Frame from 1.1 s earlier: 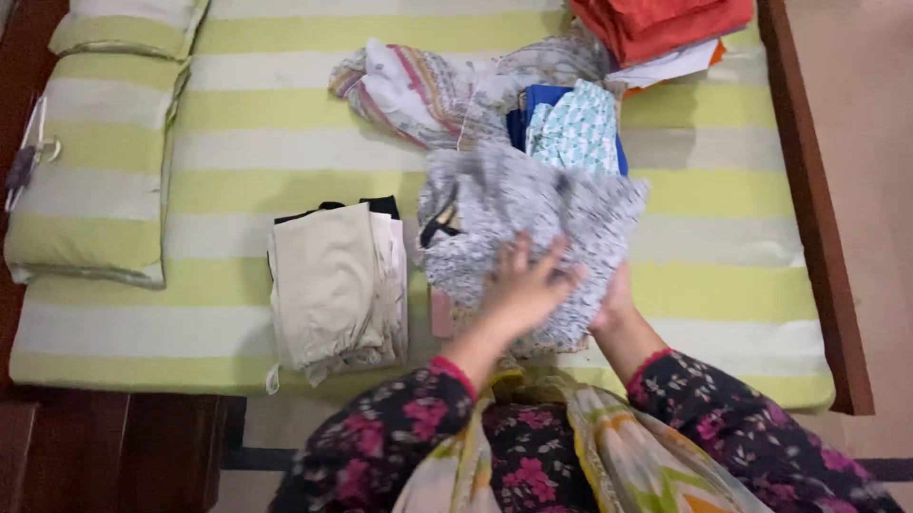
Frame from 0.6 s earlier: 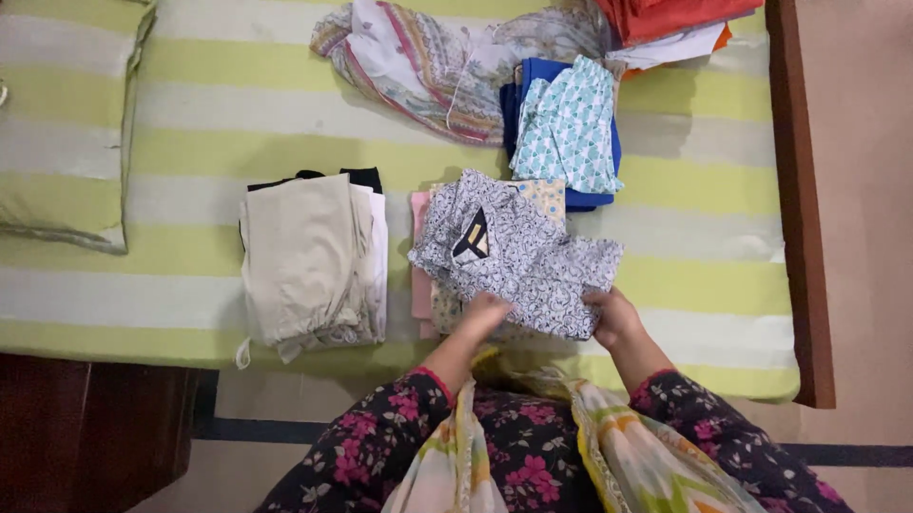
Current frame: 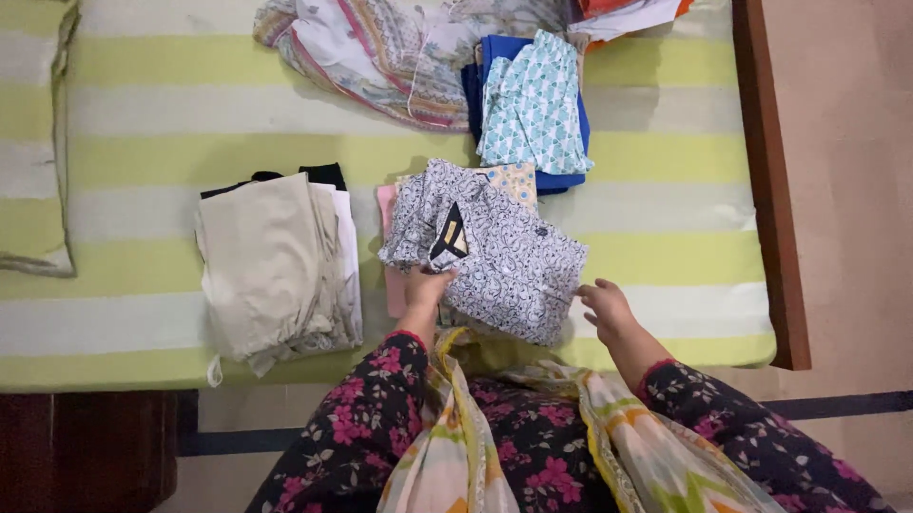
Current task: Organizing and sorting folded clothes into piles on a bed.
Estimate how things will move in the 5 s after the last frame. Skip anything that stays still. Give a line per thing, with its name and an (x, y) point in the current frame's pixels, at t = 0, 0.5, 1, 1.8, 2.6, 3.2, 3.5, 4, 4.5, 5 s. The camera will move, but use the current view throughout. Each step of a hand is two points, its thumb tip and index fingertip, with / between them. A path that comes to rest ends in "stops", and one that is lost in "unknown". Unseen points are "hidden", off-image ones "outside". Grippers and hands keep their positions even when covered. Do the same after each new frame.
black-and-white patterned collared shirt: (488, 254) (471, 243) (454, 252) (482, 243) (501, 246) (500, 243) (480, 225) (495, 223) stops
left hand: (455, 273)/(434, 271) (538, 307)/(532, 293) (426, 288)/(412, 276) (389, 226)/(393, 224) (438, 220)/(440, 205) (448, 234)/(455, 200) (452, 234)/(458, 205) (471, 211)/(460, 207) (460, 224)/(459, 188) (464, 214)/(447, 195)
right hand: (579, 289)/(595, 280) (524, 268)/(524, 252) (525, 278)/(526, 269) (550, 285)/(563, 270) (544, 289)/(557, 277) (538, 280)/(551, 265) (491, 237)/(513, 222) (445, 254)/(463, 226) (491, 241)/(499, 216) (498, 251)/(501, 237)

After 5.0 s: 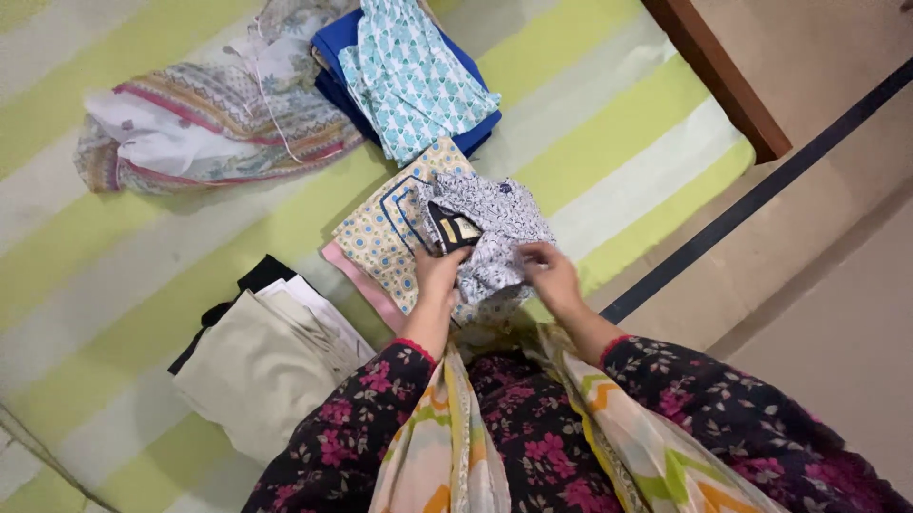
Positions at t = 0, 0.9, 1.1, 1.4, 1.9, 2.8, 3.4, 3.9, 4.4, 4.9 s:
black-and-white patterned collared shirt: (488, 232) (515, 217) (493, 249) (452, 147) (444, 128) stops
cream floral garment with blue piping: (407, 231) (407, 231) (407, 231) (407, 231) (407, 231) (407, 231) (407, 231) (407, 231) (407, 231) (475, 334)
left hand: (464, 248)/(432, 235) (436, 231)/(452, 231) (420, 242)/(422, 232) (365, 124)/(357, 79) (413, 261)/(402, 246) (487, 328)/(452, 291) (600, 373)/(562, 333) (572, 453)/(517, 429) (460, 390)/(451, 382) (451, 342)/(429, 362)
right hand: (524, 266)/(515, 248) (601, 205)/(576, 203) (566, 235)/(554, 225) (515, 194)/(511, 161) (484, 203)/(476, 196) (560, 303)/(558, 269) (633, 327)/(625, 296) (580, 312)/(565, 292) (566, 330)/(558, 310) (549, 319)/(552, 285)

